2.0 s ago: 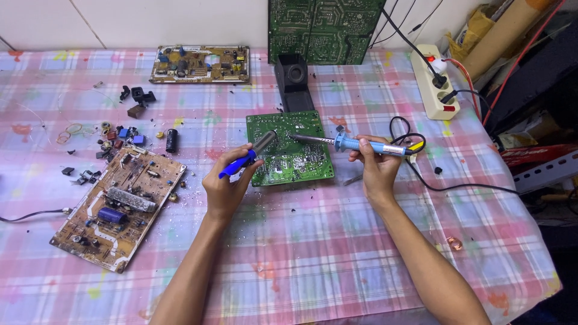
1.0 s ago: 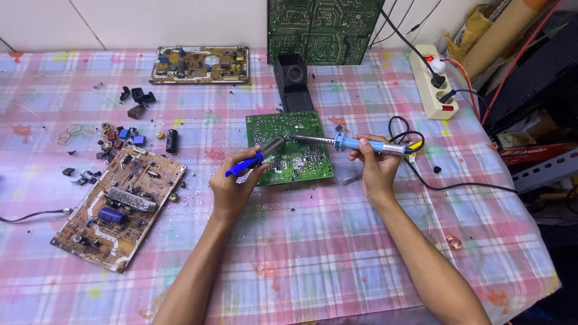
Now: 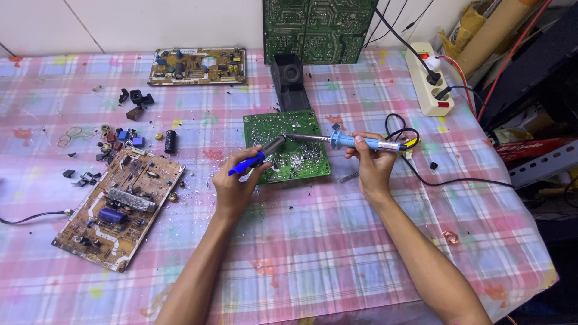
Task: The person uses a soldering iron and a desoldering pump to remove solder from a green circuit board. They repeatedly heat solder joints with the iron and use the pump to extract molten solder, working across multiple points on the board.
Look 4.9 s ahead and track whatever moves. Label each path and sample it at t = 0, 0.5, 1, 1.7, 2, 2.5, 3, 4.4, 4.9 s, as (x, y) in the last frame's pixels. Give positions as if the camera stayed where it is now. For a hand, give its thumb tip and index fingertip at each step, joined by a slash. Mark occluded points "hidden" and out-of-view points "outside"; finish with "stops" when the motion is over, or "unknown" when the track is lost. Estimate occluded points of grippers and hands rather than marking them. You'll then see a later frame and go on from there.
light blue soldering iron: (346, 141) (347, 140) (360, 134) (360, 135) (348, 139) (347, 141) (347, 142) (340, 140) (340, 136)
blue desoldering pump: (257, 157) (258, 157) (263, 134) (232, 112) (194, 137) (190, 154) (196, 149) (240, 152) (241, 152)
left hand: (270, 162)/(256, 156) (270, 161)/(257, 156) (276, 146)/(269, 132) (249, 114)/(235, 106) (212, 139)/(200, 127) (200, 154)/(209, 168) (215, 146)/(204, 141) (254, 154)/(239, 144) (254, 154)/(240, 144)
right hand: (357, 136)/(355, 134) (358, 136)/(356, 134) (374, 130)/(372, 129) (373, 131)/(371, 130) (359, 134)/(357, 135) (359, 136)/(356, 136) (359, 136)/(357, 135) (346, 134)/(344, 136) (349, 130)/(347, 130)

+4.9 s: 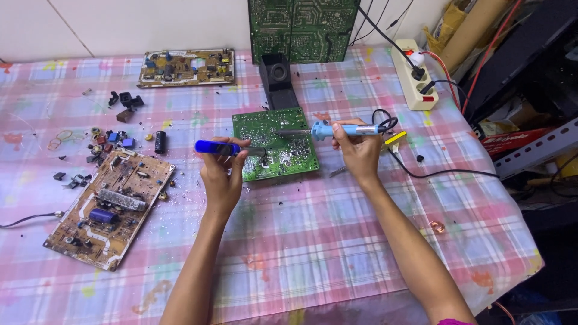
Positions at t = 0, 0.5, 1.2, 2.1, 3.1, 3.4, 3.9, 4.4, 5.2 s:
light blue soldering iron: (327, 131) (326, 139) (328, 137) (348, 129) (335, 136) (331, 136) (329, 136) (318, 117) (282, 79)
blue desoldering pump: (229, 149) (239, 150) (245, 143) (225, 108) (169, 149) (188, 149) (215, 152) stops
left hand: (243, 151)/(228, 141) (254, 151)/(235, 146) (255, 148)/(238, 138) (235, 105)/(210, 95) (169, 151)/(149, 161) (205, 146)/(184, 142) (231, 148)/(220, 143) stops
right hand: (335, 125)/(333, 126) (335, 136)/(332, 135) (338, 133)/(334, 133) (359, 122)/(357, 123) (344, 130)/(342, 130) (341, 131)/(339, 131) (338, 131)/(336, 131) (320, 113)/(321, 112) (274, 82)/(279, 83)

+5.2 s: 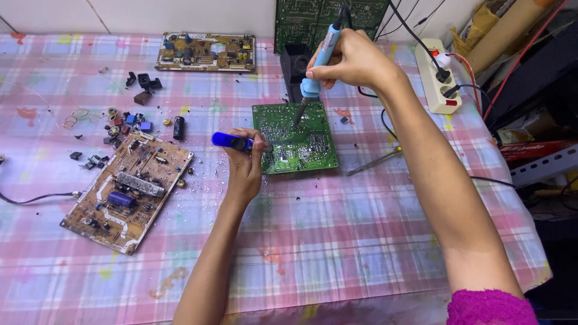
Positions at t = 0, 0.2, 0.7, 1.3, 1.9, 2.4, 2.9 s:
light blue soldering iron: (316, 74) (309, 76) (303, 70) (305, 72) (306, 72) (353, 103) (371, 127)
right hand: (308, 77)/(312, 78) (303, 77)/(303, 78) (296, 73)/(298, 73) (298, 76)/(299, 78) (296, 73)/(304, 75) (352, 98)/(356, 106) (383, 121)/(381, 121)

